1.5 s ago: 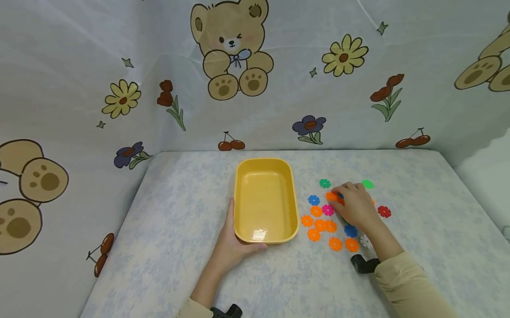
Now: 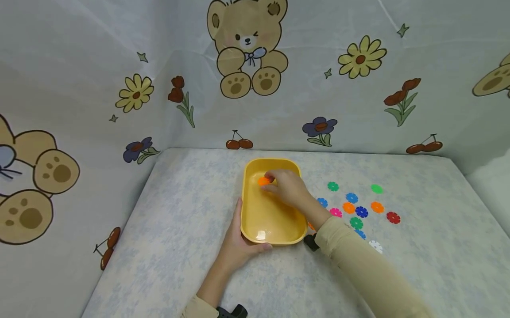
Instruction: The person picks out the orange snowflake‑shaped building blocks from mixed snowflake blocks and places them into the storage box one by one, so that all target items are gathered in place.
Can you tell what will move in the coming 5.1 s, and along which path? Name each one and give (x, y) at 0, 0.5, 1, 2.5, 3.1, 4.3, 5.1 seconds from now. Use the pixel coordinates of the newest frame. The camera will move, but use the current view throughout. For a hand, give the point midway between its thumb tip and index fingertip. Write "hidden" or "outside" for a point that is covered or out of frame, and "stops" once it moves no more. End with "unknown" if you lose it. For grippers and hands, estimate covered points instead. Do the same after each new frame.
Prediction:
orange snowflake block: (348, 208) (348, 208) (348, 208) (349, 207) (347, 208) (346, 208) (326, 194)
right hand: (266, 183) (263, 183) (264, 185) (352, 214) (352, 210) (348, 211) (330, 198)

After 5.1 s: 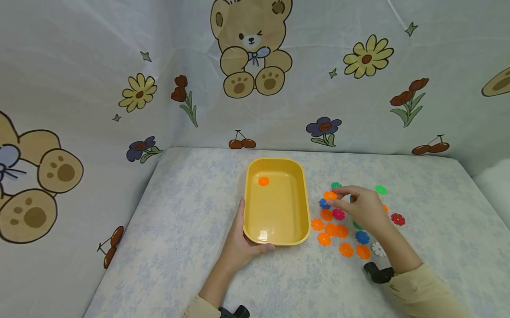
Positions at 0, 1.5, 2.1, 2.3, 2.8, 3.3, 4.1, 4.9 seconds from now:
orange snowflake block: (330, 195) (262, 193) stops
right hand: (334, 199) (263, 195) (264, 190) (274, 187) (345, 188) (384, 207) stops

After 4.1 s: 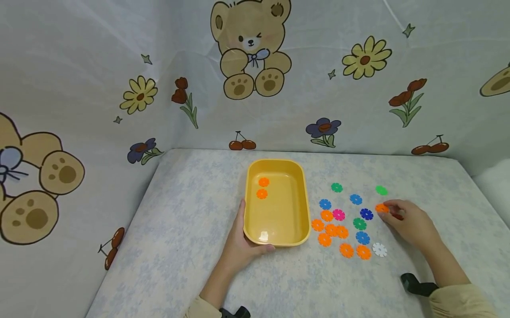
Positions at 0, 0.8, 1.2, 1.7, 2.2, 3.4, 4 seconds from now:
orange snowflake block: (382, 208) (382, 208) (379, 208) (326, 195) (265, 207) (260, 208) (260, 208)
right hand: (386, 211) (385, 209) (381, 210) (329, 199) (267, 211) (281, 194) (332, 209)

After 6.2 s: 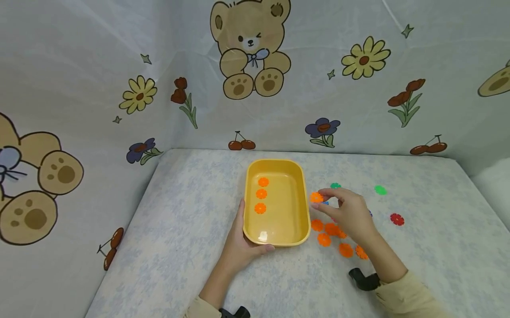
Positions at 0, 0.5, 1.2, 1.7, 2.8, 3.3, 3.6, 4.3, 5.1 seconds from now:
orange snowflake block: (316, 198) (262, 216) (259, 222) stops
orange snowflake block: (317, 225) (317, 225) (317, 225) hidden (317, 225) (317, 225) (317, 225) (309, 206) (260, 234)
right hand: (319, 202) (265, 221) (262, 227) (276, 204) (320, 228) (320, 229) (319, 228) (313, 211) (264, 236)

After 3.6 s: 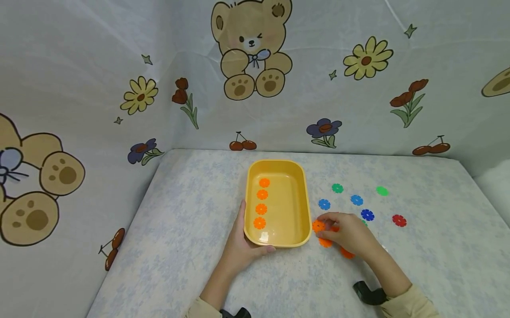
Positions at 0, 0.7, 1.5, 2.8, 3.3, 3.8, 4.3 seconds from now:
orange snowflake block: (319, 226) (310, 207) (261, 235) stops
right hand: (320, 229) (314, 212) (265, 237) (336, 215) (341, 233) (345, 236) (346, 235)

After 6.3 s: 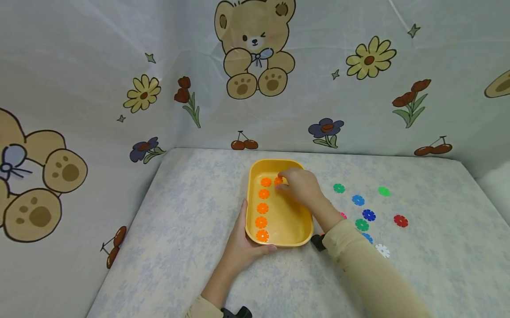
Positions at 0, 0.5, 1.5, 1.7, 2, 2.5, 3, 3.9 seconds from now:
orange snowflake block: (327, 240) (327, 240) (327, 240) (327, 240) (327, 240) (328, 241) (329, 243) (319, 200)
right hand: (282, 184) (285, 187) (322, 207) (326, 232) (330, 243) (331, 246) (330, 247) (321, 205)

